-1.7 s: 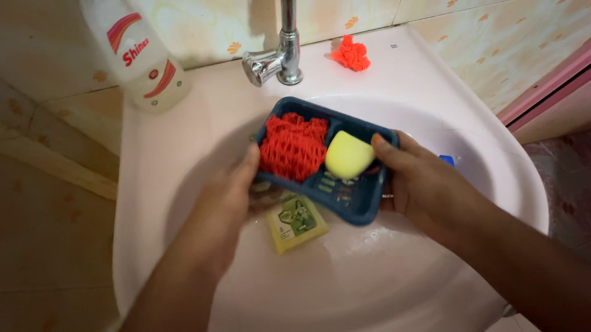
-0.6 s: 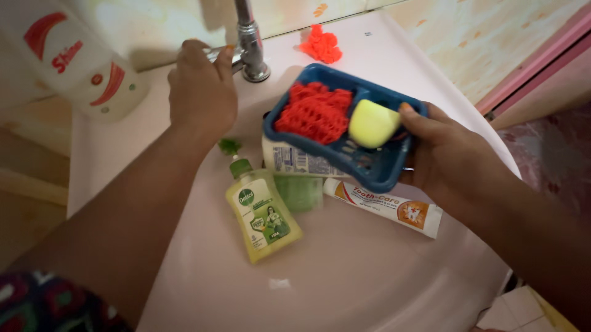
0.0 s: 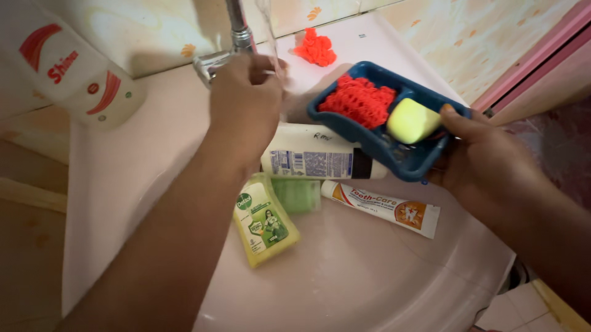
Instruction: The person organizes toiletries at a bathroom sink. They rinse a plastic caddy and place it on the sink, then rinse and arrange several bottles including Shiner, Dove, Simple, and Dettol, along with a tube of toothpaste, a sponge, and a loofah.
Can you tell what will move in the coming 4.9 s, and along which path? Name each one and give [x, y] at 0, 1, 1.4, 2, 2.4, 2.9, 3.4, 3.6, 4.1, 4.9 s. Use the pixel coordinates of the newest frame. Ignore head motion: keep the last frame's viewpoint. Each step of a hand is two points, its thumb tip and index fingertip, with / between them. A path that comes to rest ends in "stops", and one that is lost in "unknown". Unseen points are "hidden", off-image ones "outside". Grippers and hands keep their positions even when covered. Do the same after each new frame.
blue soap caddy with red mesh and yellow soap: [386, 120] [320, 172] [286, 187] [183, 150] [153, 119] [146, 112] [133, 113] [137, 107] stops
Shinex spray bottle: [63, 65] [75, 71] [88, 77] outside outside outside outside outside [12, 166] [270, 144]
left hand: [281, 67]/[278, 68] [107, 77]/[70, 66] [111, 88]/[67, 80] [28, 123]/outside outside outside outside [13, 153]/outside [81, 185]/[24, 171] [289, 181]/[259, 158]
right hand: [448, 104]/[428, 106] [374, 134]/[353, 142] [321, 124]/[305, 142] [213, 106]/[219, 133] [186, 102]/[200, 102] [188, 134]/[190, 92] [181, 136]/[192, 94] [178, 136]/[193, 93] [285, 102]/[270, 93] [305, 106]/[287, 106]

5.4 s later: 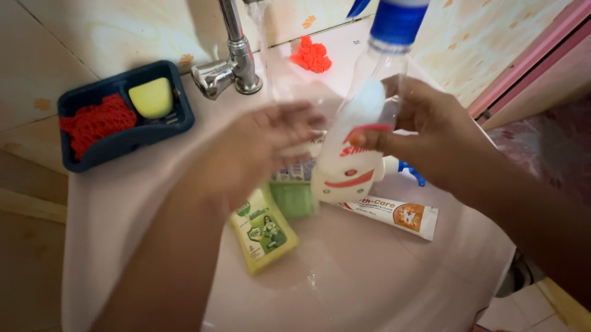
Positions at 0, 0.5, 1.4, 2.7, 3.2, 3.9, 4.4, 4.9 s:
Shinex spray bottle: [362, 129] [285, 101] [246, 134] [376, 63] [361, 47] [348, 34] stops
left hand: [307, 124]/[314, 109] [273, 86]/[263, 68] [290, 174]/[263, 136] [345, 140]/[311, 120] [309, 144]/[303, 146] [293, 144]/[300, 131] [291, 145]/[297, 131] [292, 120]/[295, 113]
right hand: [358, 143]/[359, 104] [285, 72]/[293, 63] [250, 105]/[260, 107] [381, 80]/[384, 34] unknown

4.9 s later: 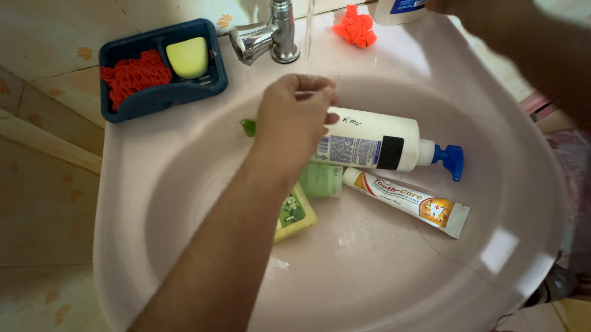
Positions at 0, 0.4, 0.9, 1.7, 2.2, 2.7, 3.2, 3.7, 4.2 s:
Shinex spray bottle: [402, 9] outside stops
white Dove bottle with blue pump: [365, 140] [365, 140] [365, 140] [332, 118] [310, 124] [329, 107] [319, 74] [325, 81] [310, 87]
left hand: [326, 91]/[330, 86] [294, 63]/[286, 48] [293, 118]/[304, 119] [323, 155]/[302, 93] [309, 164]/[283, 109] [288, 92]/[299, 106] [235, 93]/[295, 104] [297, 124]/[290, 110] [243, 115]/[252, 102]
right hand: outside [307, 59]/[295, 64] [345, 103]/[361, 90] [349, 157]/[353, 98] [342, 116]/[325, 60] [336, 97]/[338, 88] [322, 74]/[330, 47] [385, 5]/[341, 29] [380, 9]/[323, 36]

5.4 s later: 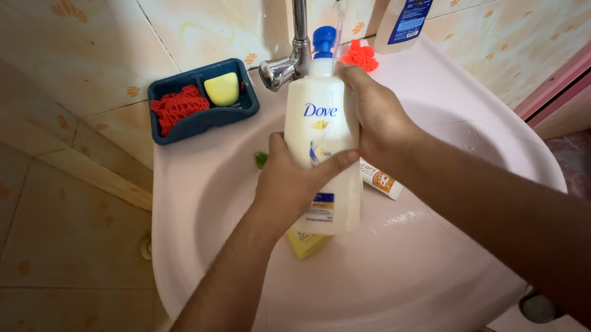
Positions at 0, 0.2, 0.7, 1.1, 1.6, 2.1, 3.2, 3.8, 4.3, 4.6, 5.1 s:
white Dove bottle with blue pump: [322, 148] [325, 150] [327, 154] [333, 163] [333, 163] [347, 164] stops
left hand: [356, 150]/[303, 144] [362, 161]/[303, 144] [349, 140]/[314, 132] [356, 146]/[325, 142] [356, 148]/[343, 138] [340, 32]/[323, 23] [292, 32]/[302, 28] [312, 26]/[318, 31] [314, 27]/[307, 20] [324, 26]/[334, 35] [318, 22]/[331, 28]
right hand: [341, 57]/[315, 74] [312, 51]/[304, 62] [300, 41]/[298, 59] [314, 74]/[311, 73] [342, 76]/[333, 72] [322, 80]/[315, 73] [325, 72]/[329, 88] [326, 71]/[328, 87] [328, 72]/[330, 91] [328, 70]/[327, 87] [329, 72]/[330, 84]

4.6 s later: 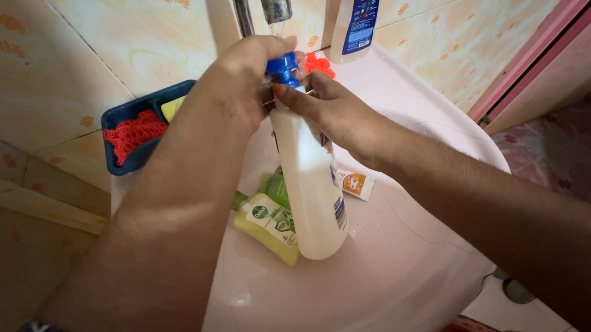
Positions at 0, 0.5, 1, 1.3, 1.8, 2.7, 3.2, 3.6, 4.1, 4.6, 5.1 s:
white Dove bottle with blue pump: [309, 172] [308, 172] [312, 170] [318, 167] [305, 148] [295, 128] [301, 123] [310, 124] [352, 100] [365, 98] [413, 77]
left hand: [276, 48]/[287, 55] [267, 45]/[281, 49] [288, 82]/[285, 78] [280, 84]/[285, 86] [284, 141]/[292, 144] [280, 144]/[292, 147] [312, 180]/[279, 136] [325, 188]/[292, 137] [333, 164]/[315, 133] [362, 153]/[326, 142] [409, 47]/[387, 26]
right hand: [278, 89]/[283, 103] [279, 91]/[286, 100] [277, 137]/[299, 106] [288, 152]/[290, 122] [293, 103]/[284, 103] [300, 63]/[283, 76] [276, 109]/[312, 96] [291, 114]/[320, 90] [345, 119]/[344, 81] [346, 110]/[359, 71] [393, 86]/[410, 37]

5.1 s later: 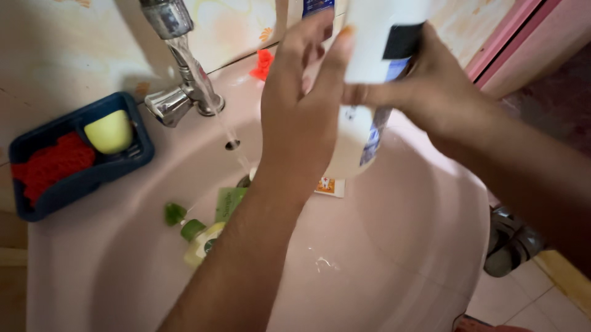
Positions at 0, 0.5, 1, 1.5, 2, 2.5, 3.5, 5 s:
white Dove bottle with blue pump: [371, 83] [302, 145] [288, 168] [267, 188] [264, 195] [285, 191] [335, 142] [265, 58]
left hand: [358, 51]/[333, 25] [273, 56]/[234, 60] [195, 74]/[219, 78] [205, 68]/[245, 74] [219, 69]/[248, 80] [311, 134]/[268, 105] [269, 104]/[271, 104] [262, 119]/[243, 108]
right hand: [347, 96]/[366, 35] [285, 188]/[312, 99] [266, 206]/[285, 125] [256, 220]/[245, 147] [269, 216]/[241, 145] [279, 183]/[265, 156] [320, 143]/[325, 110] [273, 31]/outside

